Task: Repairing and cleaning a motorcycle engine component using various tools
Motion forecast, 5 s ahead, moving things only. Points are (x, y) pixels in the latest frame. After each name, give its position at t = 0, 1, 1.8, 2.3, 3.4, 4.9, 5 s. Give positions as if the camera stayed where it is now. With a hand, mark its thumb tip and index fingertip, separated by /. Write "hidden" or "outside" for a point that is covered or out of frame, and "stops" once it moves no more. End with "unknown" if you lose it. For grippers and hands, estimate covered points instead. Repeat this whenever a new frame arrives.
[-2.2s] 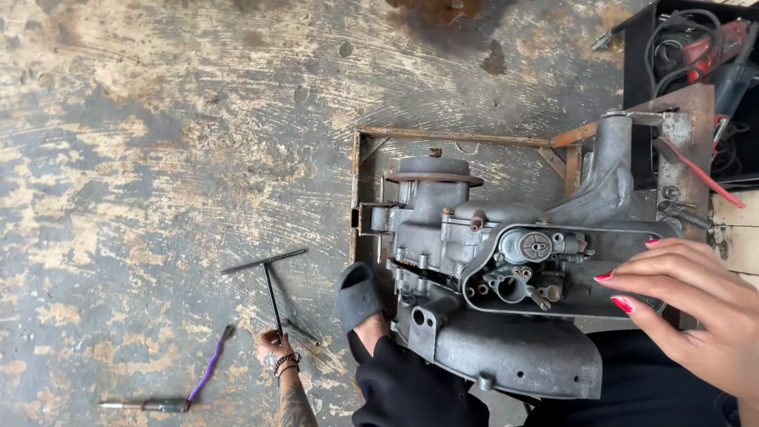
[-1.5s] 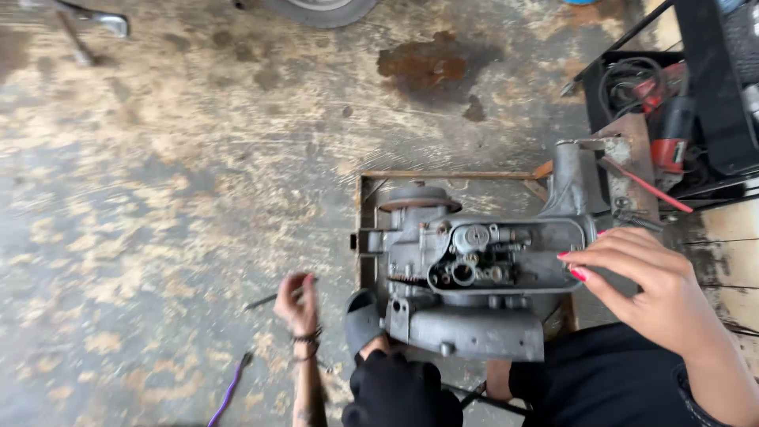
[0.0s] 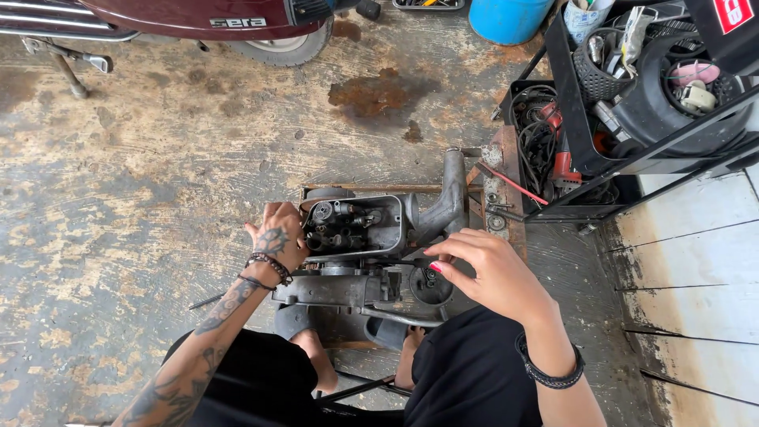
left hand: (302, 252)/(302, 241) (314, 239)/(311, 238) (179, 231)/(181, 221) (183, 230)/(182, 219) (238, 235)/(238, 231) (306, 250)/(310, 238) (307, 251)/(308, 238)
right hand: (438, 260)/(429, 259) (346, 254)/(340, 251) (304, 241)/(309, 249) (311, 246)/(310, 248) (295, 250)/(291, 236) (370, 223)/(362, 213) (371, 225)/(362, 214)

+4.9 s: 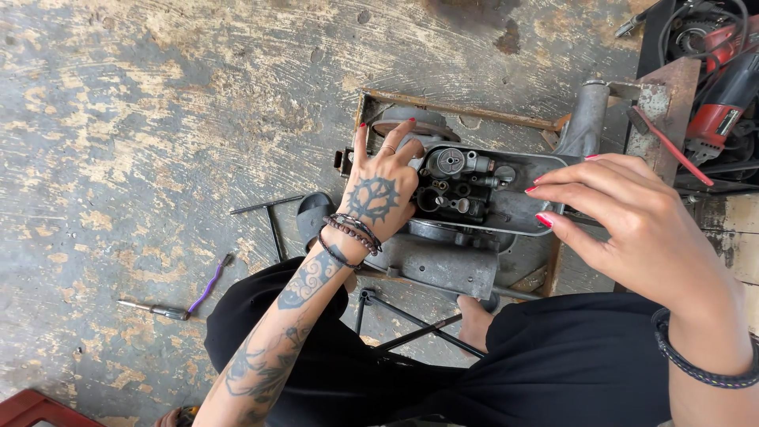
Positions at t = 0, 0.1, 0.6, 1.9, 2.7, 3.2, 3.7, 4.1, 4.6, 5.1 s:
left hand: (402, 204)/(409, 189) (403, 205)/(407, 190) (408, 209)/(409, 186) (406, 213)/(400, 206) (407, 207)/(404, 191) (404, 201)/(401, 191) (399, 175)/(410, 180) (399, 188)/(405, 177) (397, 185)/(410, 177) (406, 197)/(407, 178)
right hand: (546, 214)/(534, 195) (546, 217)/(535, 198) (545, 221)/(536, 200) (572, 240)/(558, 212) stops

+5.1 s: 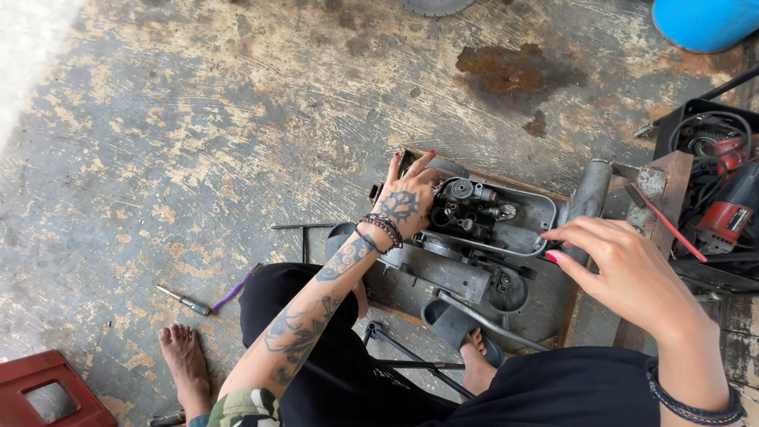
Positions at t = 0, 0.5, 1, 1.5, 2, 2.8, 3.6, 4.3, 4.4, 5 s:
left hand: (423, 219)/(426, 203) (414, 202)/(426, 205) (416, 201)/(426, 212) (421, 219)/(424, 208) (419, 215)/(431, 191) (419, 225)/(419, 220) (422, 224)/(417, 221) (421, 222)/(417, 219) (424, 228)/(421, 217) (425, 219)/(420, 214)
right hand: (555, 260)/(545, 240) (557, 260)/(547, 242) (551, 262)/(541, 242) (552, 263)/(542, 243) (552, 267)/(544, 248) (550, 271)/(542, 248) (550, 273)/(543, 249) (551, 271)/(543, 249) (550, 272)/(544, 248) (533, 267)/(524, 254)

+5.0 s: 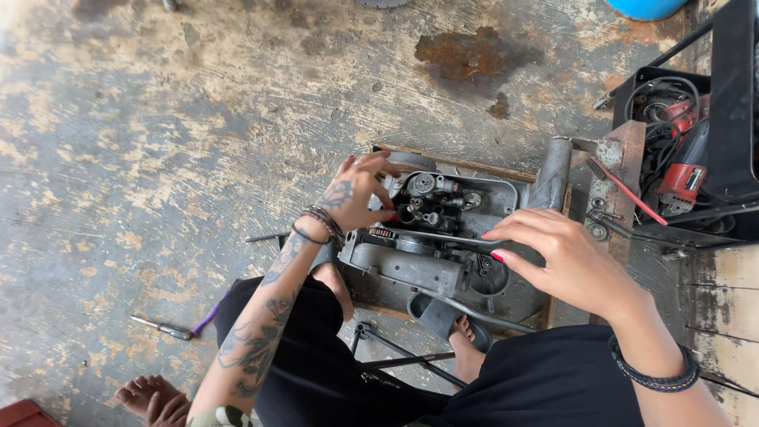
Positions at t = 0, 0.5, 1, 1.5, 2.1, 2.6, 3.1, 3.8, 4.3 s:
left hand: (392, 216)/(386, 212) (374, 212)/(369, 209) (384, 223)/(379, 222) (384, 222)/(378, 222) (384, 228)/(380, 225) (385, 232)/(383, 227) (388, 231)/(380, 225) (390, 236)/(378, 225) (390, 228)/(375, 225)
right hand: (497, 255)/(487, 242) (394, 220)/(398, 221) (389, 214)/(387, 215) (392, 215)/(388, 214) (393, 213)/(392, 215) (400, 216)/(395, 211) (404, 220)/(395, 209) (398, 218)/(388, 211) (394, 221)/(385, 210)

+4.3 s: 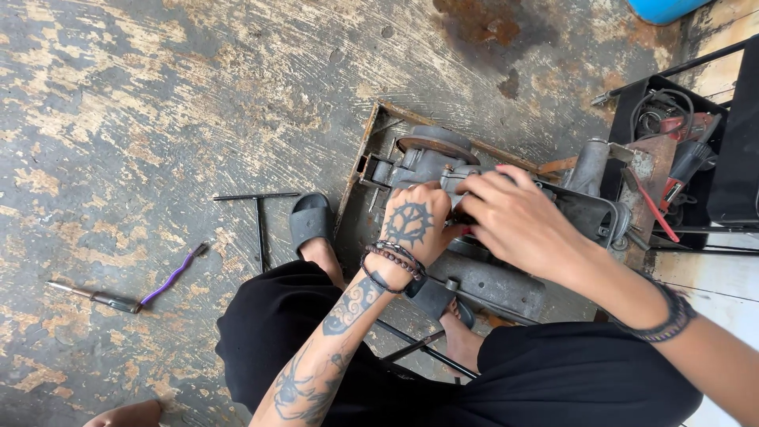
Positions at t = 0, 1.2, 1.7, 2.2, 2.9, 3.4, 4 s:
left hand: (460, 229)/(440, 222) (438, 204)/(441, 202) (437, 205)/(441, 204) (437, 204)/(442, 209) (453, 220)/(449, 211) (445, 217)/(448, 213) (446, 215)/(445, 208)
right hand: (480, 227)/(468, 212) (610, 287)/(604, 264) (625, 291)/(616, 269) (628, 293)/(621, 270) (623, 290)/(612, 266) (621, 292)/(614, 268) (622, 296)/(612, 274)

